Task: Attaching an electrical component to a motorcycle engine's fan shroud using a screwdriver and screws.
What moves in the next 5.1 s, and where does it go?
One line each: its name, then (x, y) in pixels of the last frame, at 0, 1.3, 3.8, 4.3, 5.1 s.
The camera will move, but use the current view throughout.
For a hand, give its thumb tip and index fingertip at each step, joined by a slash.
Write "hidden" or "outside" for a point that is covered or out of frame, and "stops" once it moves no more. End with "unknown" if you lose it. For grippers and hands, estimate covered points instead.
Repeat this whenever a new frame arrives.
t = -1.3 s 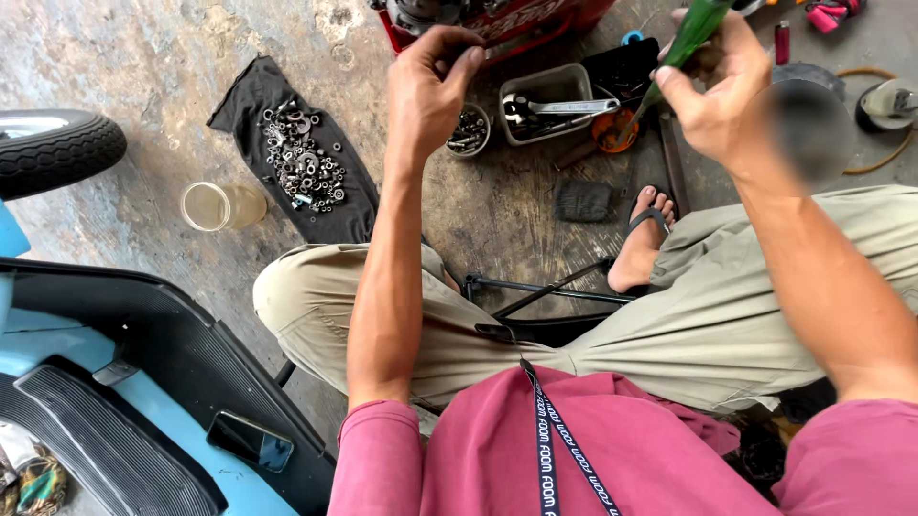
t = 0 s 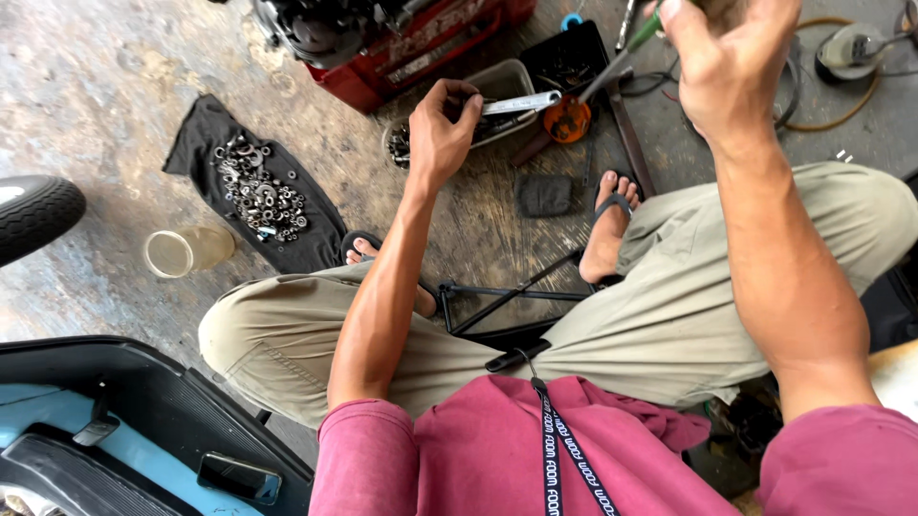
green-handled screwdriver: (635, 43) outside hidden outside outside
left hand: (478, 98)/(474, 96) outside outside outside outside
right hand: outside (567, 22)/outside unknown

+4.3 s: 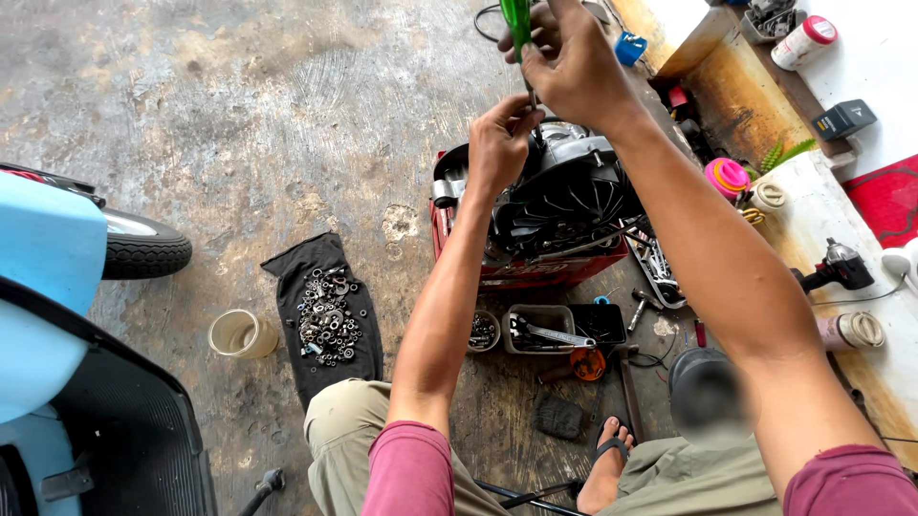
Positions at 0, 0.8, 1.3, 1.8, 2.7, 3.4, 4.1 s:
right hand: (518, 49)/(510, 11) (519, 56)/(501, 3) (520, 51)/outside (518, 55)/outside (489, 66)/(517, 30) (503, 82)/(516, 65) (528, 99)/(527, 93)

